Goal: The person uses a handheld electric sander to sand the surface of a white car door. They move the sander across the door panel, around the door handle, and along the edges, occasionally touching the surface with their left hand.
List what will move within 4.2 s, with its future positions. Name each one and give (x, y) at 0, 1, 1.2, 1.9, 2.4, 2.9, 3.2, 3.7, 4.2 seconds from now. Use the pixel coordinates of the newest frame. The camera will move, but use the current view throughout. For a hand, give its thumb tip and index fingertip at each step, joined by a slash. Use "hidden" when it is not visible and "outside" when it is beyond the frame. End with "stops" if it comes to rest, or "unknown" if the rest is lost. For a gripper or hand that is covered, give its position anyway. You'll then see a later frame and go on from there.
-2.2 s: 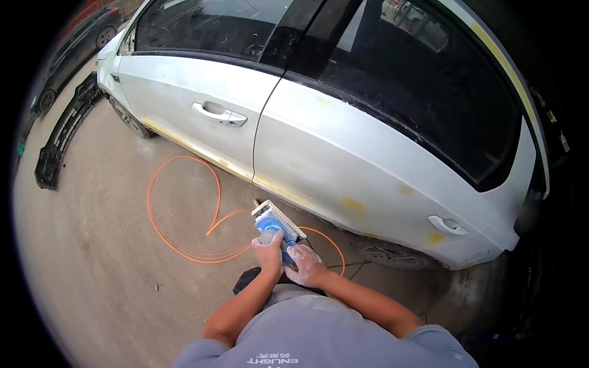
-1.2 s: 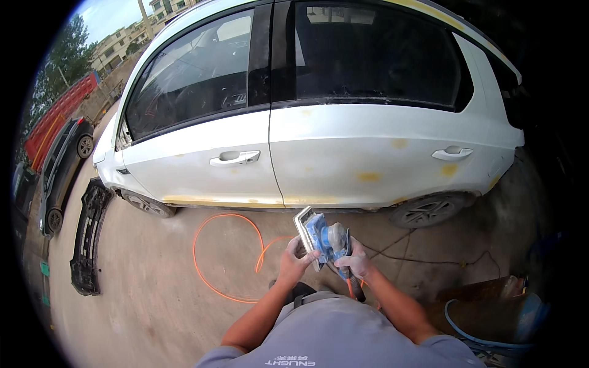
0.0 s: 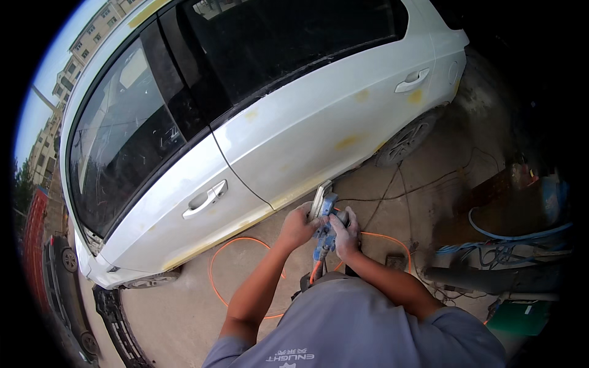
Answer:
blue handheld sander: (326, 217) (322, 162) (328, 155) (351, 152) (352, 151) (351, 146) (329, 155) (330, 159) (323, 165)
left hand: (328, 220)/(316, 215) (346, 64)/(355, 53) (347, 65)/(358, 55) (348, 67)/(358, 57) (347, 65)/(356, 54) (344, 61)/(356, 51) (344, 63)/(354, 53) (344, 64)/(354, 54) (347, 69)/(356, 55)
right hand: (332, 215)/(344, 207) (327, 161)/(331, 169) (329, 153)/(343, 167) (351, 151)/(363, 161) (347, 152)/(363, 159) (346, 150)/(364, 155) (321, 163)/(343, 163) (328, 156)/(340, 165) (325, 162)/(330, 171)

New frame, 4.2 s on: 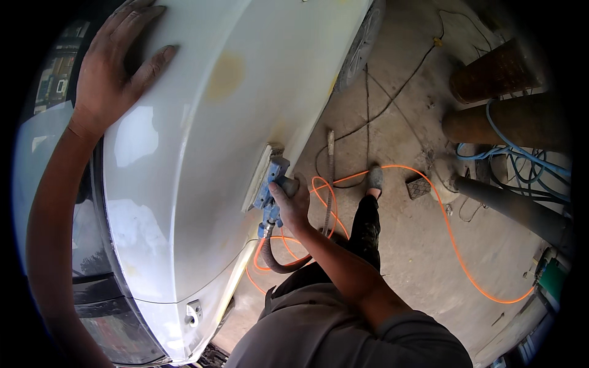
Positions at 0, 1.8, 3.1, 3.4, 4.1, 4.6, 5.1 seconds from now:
blue handheld sander: (271, 182) (299, 135) (284, 151) (255, 179) (286, 141) (282, 141) (275, 155)
left hand: (158, 53)/(153, 11) (160, 41)/outside (159, 44)/(157, 4) (155, 45)/(154, 5) stops
right hand: (270, 183)/(286, 175) (305, 130)/(311, 130) (289, 147)/(304, 145) (261, 182)/(283, 170) (290, 141)/(308, 136) (287, 147)/(304, 137) (281, 158)/(296, 150)

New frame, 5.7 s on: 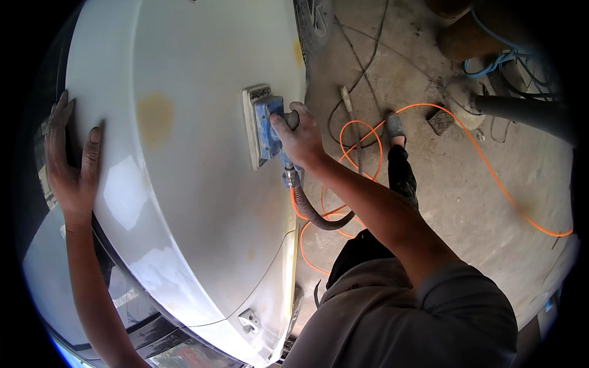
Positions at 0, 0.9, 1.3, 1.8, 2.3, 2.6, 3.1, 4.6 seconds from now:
blue handheld sander: (267, 126) (269, 161) (267, 160) (275, 151) (269, 152) (278, 155) (274, 116) (270, 148)
right hand: (270, 124)/(285, 117) (275, 151)/(287, 150) (274, 152)/(285, 147) (278, 146)/(289, 140) (273, 146)/(286, 142) (280, 148)/(292, 151) (279, 110)/(290, 109) (276, 141)/(289, 136)

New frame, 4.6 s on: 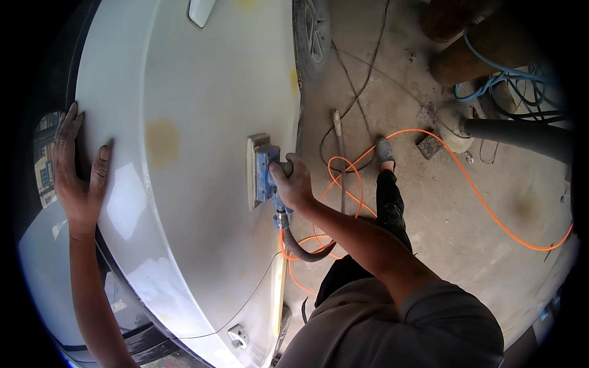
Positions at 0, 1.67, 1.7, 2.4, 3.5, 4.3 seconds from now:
blue handheld sander: (266, 171) (273, 134) (273, 133) (263, 166) (260, 190) (260, 157)
right hand: (272, 165)/(284, 160) (279, 135)/(289, 126) (280, 133)/(289, 124) (269, 168)/(277, 157) (267, 191)/(275, 179) (272, 154)/(281, 146)

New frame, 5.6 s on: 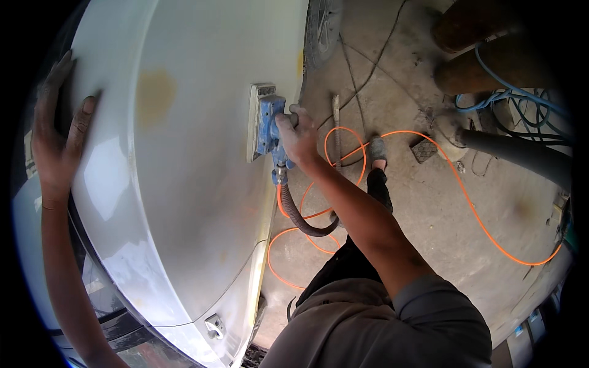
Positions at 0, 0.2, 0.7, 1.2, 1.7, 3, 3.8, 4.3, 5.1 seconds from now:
blue handheld sander: (269, 123) (248, 190) (254, 177) (256, 162) (258, 156) (269, 195) (425, 166) (455, 205) (444, 178)
left hand: (85, 100)/(70, 63) (82, 106)/(69, 67) (84, 106)/(69, 69) (84, 107)/(69, 69) (81, 107)/(70, 69) (80, 107)/(69, 74) (84, 97)/(70, 69) (333, 312)/(326, 312) (383, 311)/(378, 310)
right hand: (275, 124)/(286, 116) (258, 191)/(267, 176) (262, 173)/(271, 163) (265, 160)/(273, 153) (268, 152)/(276, 147) (274, 203)/(286, 182) (425, 161)/(431, 164) (458, 198)/(452, 197) (443, 170)/(441, 175)

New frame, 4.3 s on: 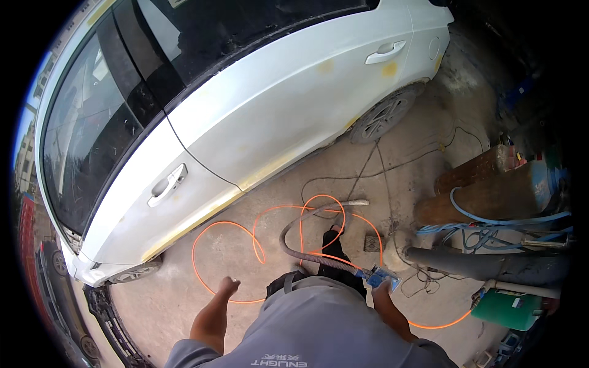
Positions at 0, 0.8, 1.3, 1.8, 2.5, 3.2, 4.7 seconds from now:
blue handheld sander: (382, 280) (387, 247) (410, 253) (412, 247) (408, 182) (409, 192) (417, 141)
left hand: (236, 284)/(229, 282) (272, 321)/(267, 320) (290, 330)/(289, 335) (298, 305)/(291, 308) (304, 225)/(297, 226) (363, 123)/(365, 101) (389, 65)/(399, 58)
right hand: (387, 274)/(383, 273) (389, 239)/(386, 244) (407, 252)/(409, 252) (412, 240)/(417, 245) (412, 178)/(417, 181) (409, 188)/(411, 194) (416, 142)/(421, 147)

